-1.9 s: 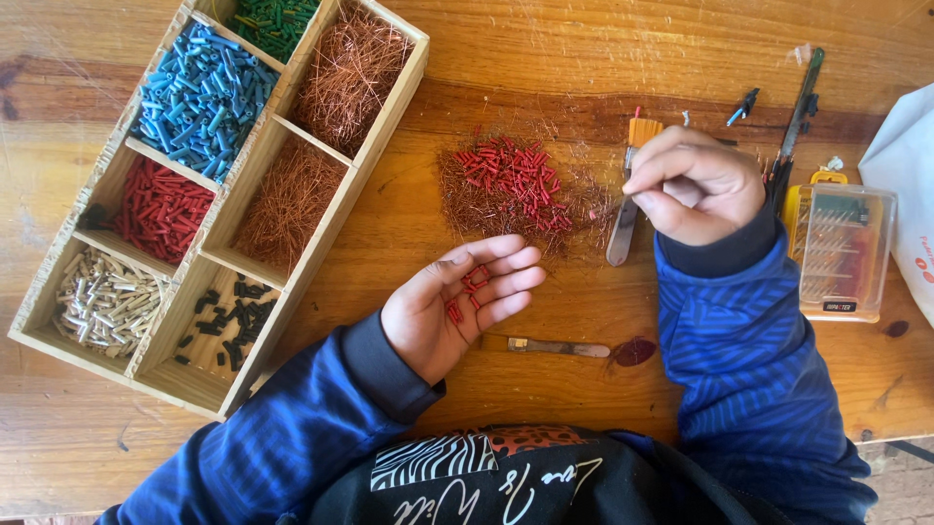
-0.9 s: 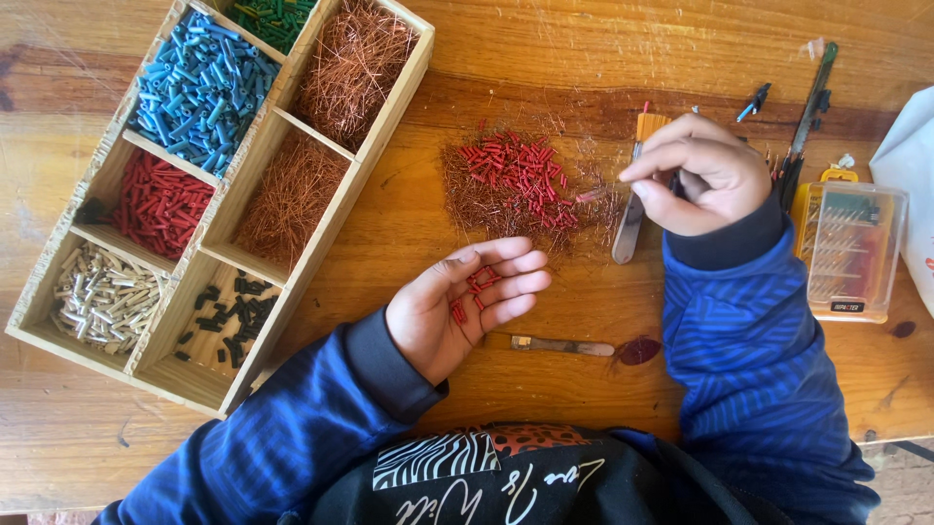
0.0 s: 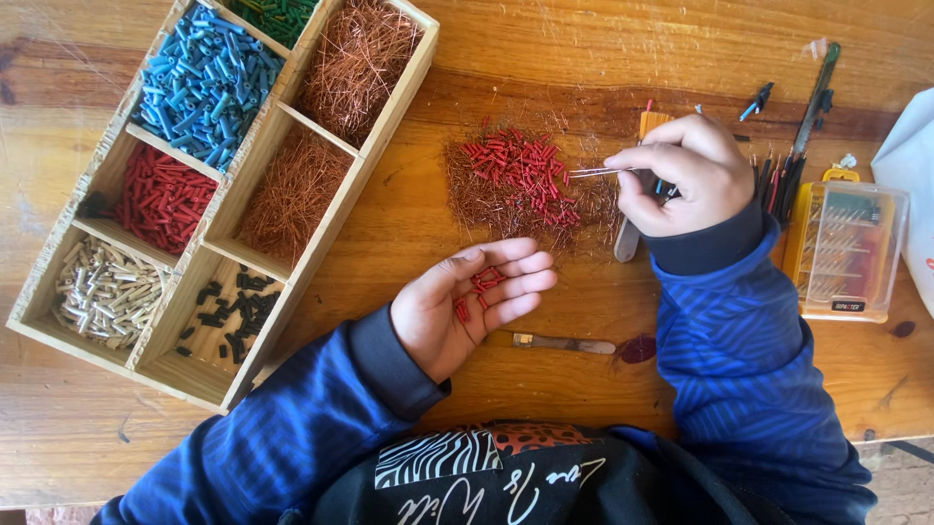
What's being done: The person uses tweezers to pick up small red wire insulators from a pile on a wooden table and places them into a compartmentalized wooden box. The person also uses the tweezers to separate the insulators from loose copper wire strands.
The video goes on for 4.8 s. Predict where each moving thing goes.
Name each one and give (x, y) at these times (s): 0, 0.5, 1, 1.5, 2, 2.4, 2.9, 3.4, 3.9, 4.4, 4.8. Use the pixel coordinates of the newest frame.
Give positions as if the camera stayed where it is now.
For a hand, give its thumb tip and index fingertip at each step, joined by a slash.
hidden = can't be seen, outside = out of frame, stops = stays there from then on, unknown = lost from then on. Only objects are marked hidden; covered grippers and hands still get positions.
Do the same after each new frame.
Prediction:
metal tweezers: (606, 171) (601, 176) (595, 171) (628, 185) (593, 196) (600, 185) (607, 202) (604, 164) (620, 175) (595, 179) (599, 168)
right hand: (628, 162)/(613, 158) (623, 164)/(602, 165) (614, 163)/(599, 166) (643, 172)/(638, 173) (613, 194)/(608, 184) (616, 184)/(603, 176) (619, 197)/(614, 197) (623, 164)/(616, 156) (624, 174)/(627, 171) (616, 172)/(606, 168) (620, 164)/(608, 157)

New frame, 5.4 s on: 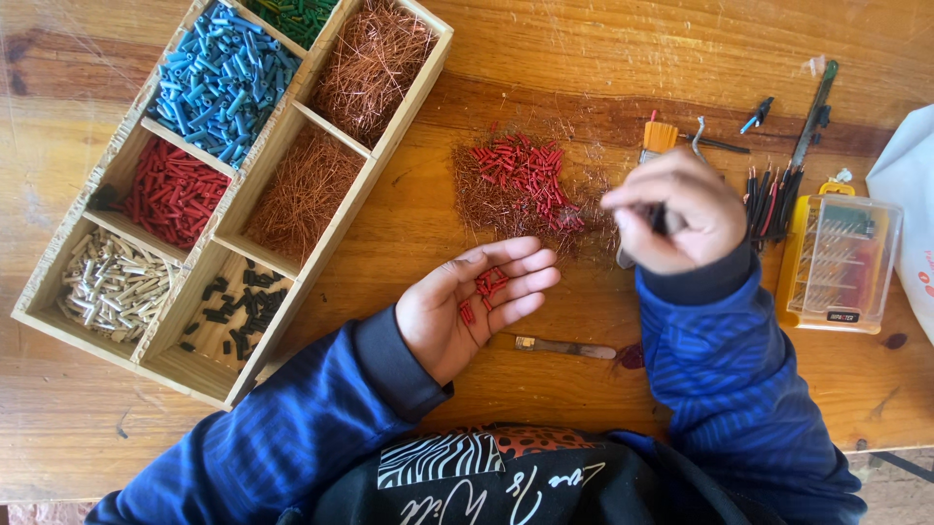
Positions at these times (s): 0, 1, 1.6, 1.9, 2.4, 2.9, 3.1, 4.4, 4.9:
metal tweezers: (601, 209) (607, 168) (604, 193) (597, 169) (573, 166) (568, 228) (571, 185) (592, 157) (586, 154)
handful of red wire insulators: (483, 292) (484, 290) (484, 287) (439, 255) (442, 261) (457, 272) (459, 269) (468, 271) (468, 274)
left hand: (484, 257)/(536, 241) (484, 258)/(536, 242) (485, 256)/(534, 239) (430, 228)/(476, 198) (431, 233)/(481, 203) (454, 239)/(506, 217) (453, 238)/(504, 217) (463, 241)/(514, 221) (464, 244)/(513, 226)
right hand: (617, 209)/(605, 200) (627, 165)/(622, 160) (629, 197)/(607, 188) (608, 168)/(603, 157) (588, 163)/(579, 160) (585, 223)/(578, 210) (596, 186)/(580, 173) (608, 157)/(601, 145) (595, 152)/(589, 145)

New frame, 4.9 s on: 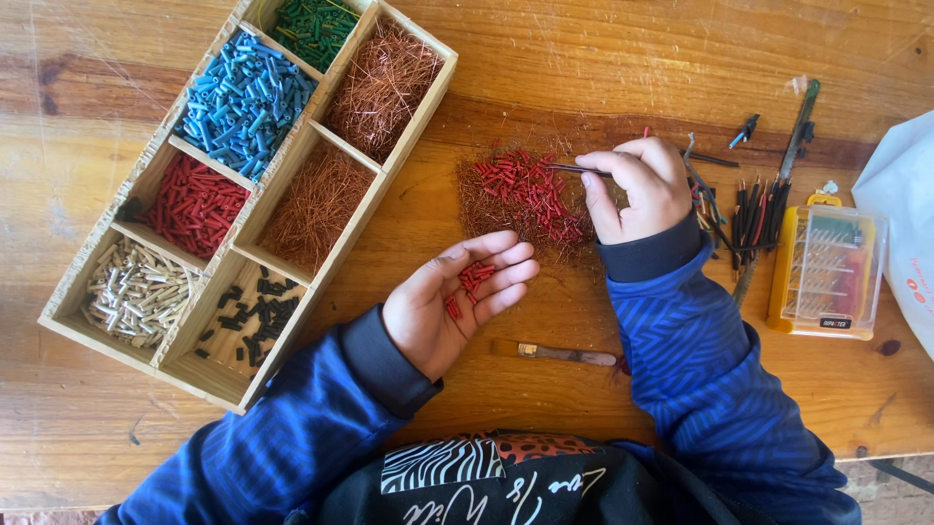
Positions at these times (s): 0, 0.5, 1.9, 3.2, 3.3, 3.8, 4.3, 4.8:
metal tweezers: (581, 169) (569, 245) (571, 206) (581, 182) (574, 185) (570, 243) (637, 199) (621, 218)
handful of red wire insulators: (470, 283) (471, 283) (469, 283) (469, 282) (469, 282) (472, 284) (399, 304) (68, 192)
left hand: (467, 253)/(513, 236) (467, 252)/(515, 234) (465, 252)/(514, 236) (467, 253)/(515, 237) (467, 254)/(514, 239) (468, 254)/(515, 234) (378, 270)/(427, 245) outside/(31, 87)
right hand: (590, 167)/(583, 160) (583, 236)/(574, 231) (592, 205)/(577, 193) (588, 182)/(583, 175) (584, 181)/(578, 177) (587, 238)/(578, 228) (639, 195)/(633, 188) (625, 215)/(623, 204)

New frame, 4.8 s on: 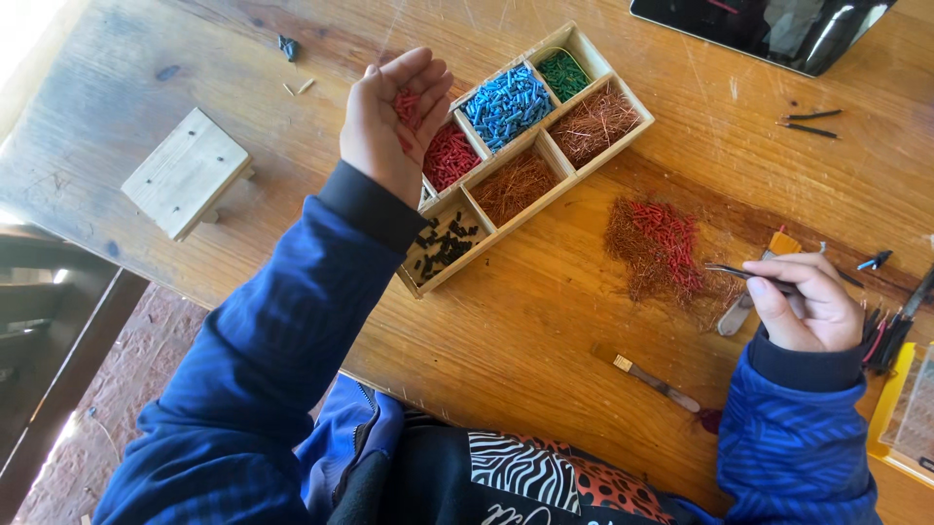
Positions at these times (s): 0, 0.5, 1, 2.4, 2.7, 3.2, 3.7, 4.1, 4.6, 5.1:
metal tweezers: (749, 276) (743, 280) (746, 285) (731, 298) (704, 321) (676, 292) (659, 277) (693, 273) (711, 283) (711, 266)
tuft of copper wire strands: hidden hidden hidden hidden hidden hidden hidden hidden (672, 265) (663, 247)
left hand: (377, 72)/(428, 54) (400, 74)/(469, 66) (453, 106)/(492, 70) (578, 242)/(599, 243) (579, 246)/(599, 253) (595, 266)/(617, 278) (598, 265)/(618, 279) (597, 267)/(617, 282) (604, 273)/(624, 286) (607, 316)/(626, 331)
right hand: (753, 274)/(754, 265) (749, 278)/(749, 270) (744, 286)/(742, 273) (745, 306)/(740, 299) (702, 319)/(703, 315) (691, 297)/(684, 296) (671, 278)/(669, 281) (701, 272)/(692, 274) (714, 280)/(713, 285) (713, 263)/(711, 266)

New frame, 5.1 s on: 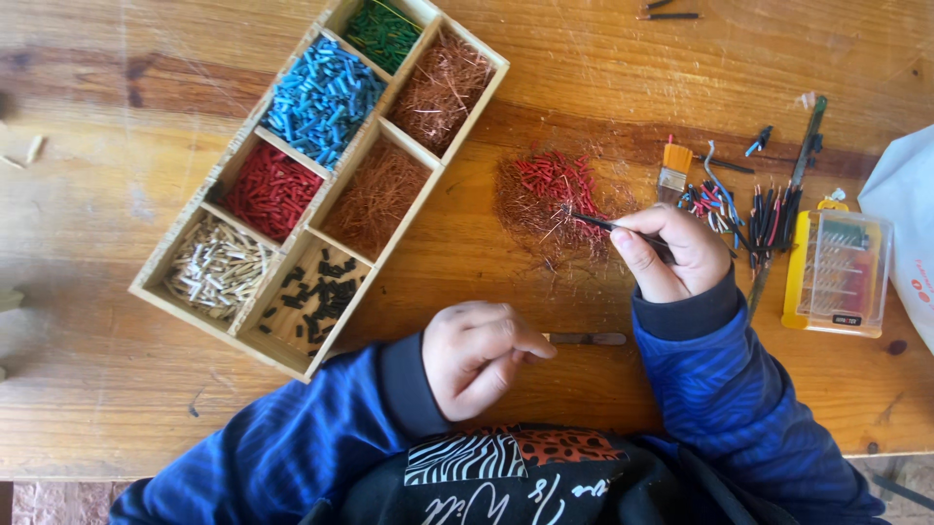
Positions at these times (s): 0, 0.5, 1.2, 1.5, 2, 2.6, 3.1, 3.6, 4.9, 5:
metal tweezers: (616, 229) (501, 190) (440, 190) (589, 230) (581, 237) (552, 227) (589, 228) (603, 218) (574, 231) (578, 230)
tuft of copper wire strands: (562, 220) (439, 186) hidden hidden hidden hidden hidden hidden hidden hidden
tuft of copper wire strands: hidden hidden hidden hidden hidden hidden (554, 216) (569, 203) hidden hidden
left hand: (526, 350)/(552, 353) (509, 379)/(542, 387) (509, 348)/(535, 359) (509, 339)/(540, 348) (508, 325)/(539, 333) (509, 322)/(538, 332) (509, 321)/(537, 331) (521, 335)/(543, 344) (509, 355)/(542, 360) (512, 352)/(545, 359)
right hand: (618, 225)/(615, 227) (517, 192)/(516, 191) (472, 181)/(459, 183) (617, 243)/(603, 223) (604, 249)/(589, 231) (575, 242)/(562, 225) (603, 228)/(591, 226) (618, 223)/(609, 212) (598, 247)/(587, 220) (600, 245)/(584, 218)

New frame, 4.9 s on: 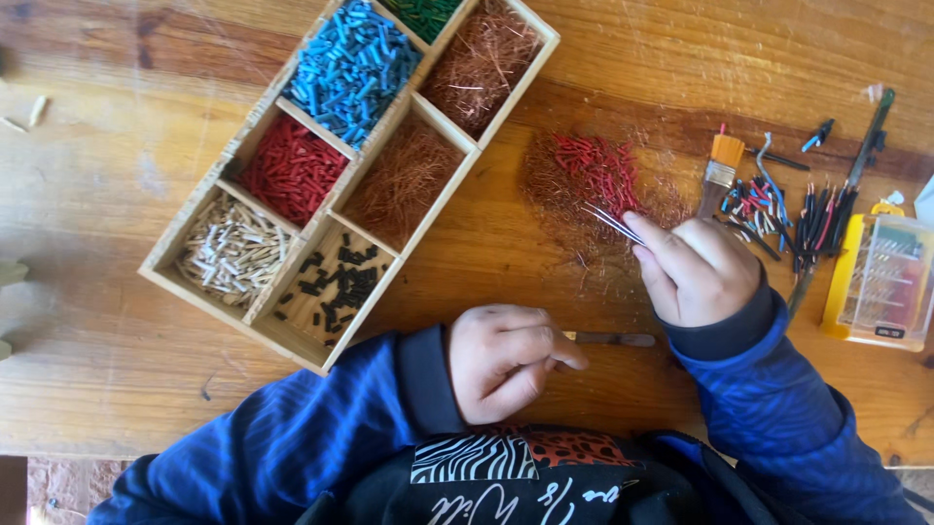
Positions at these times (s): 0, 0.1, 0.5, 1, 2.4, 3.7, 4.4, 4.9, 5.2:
metal tweezers: (616, 225) (619, 223) (625, 206) (601, 249) (585, 201) (634, 205) (439, 166) (644, 165) (629, 204)
tuft of copper wire strands: hidden hidden hidden hidden hidden (610, 194) (414, 169) hidden hidden
left hand: (545, 359)/(579, 365) (549, 356)/(583, 364) (516, 291)/(543, 239) (520, 276)/(534, 182) (533, 270)/(551, 179) (526, 287)/(554, 264) (530, 303)/(535, 290) (526, 287)/(551, 252) (537, 261)/(527, 192)
right hand: (641, 243)/(632, 213) (642, 241)/(628, 210) (657, 215)/(636, 214) (624, 273)/(620, 272) (602, 220)/(599, 212) (657, 209)/(645, 204) (474, 164)/(462, 159) (659, 168)/(650, 154) (646, 206)/(643, 200)

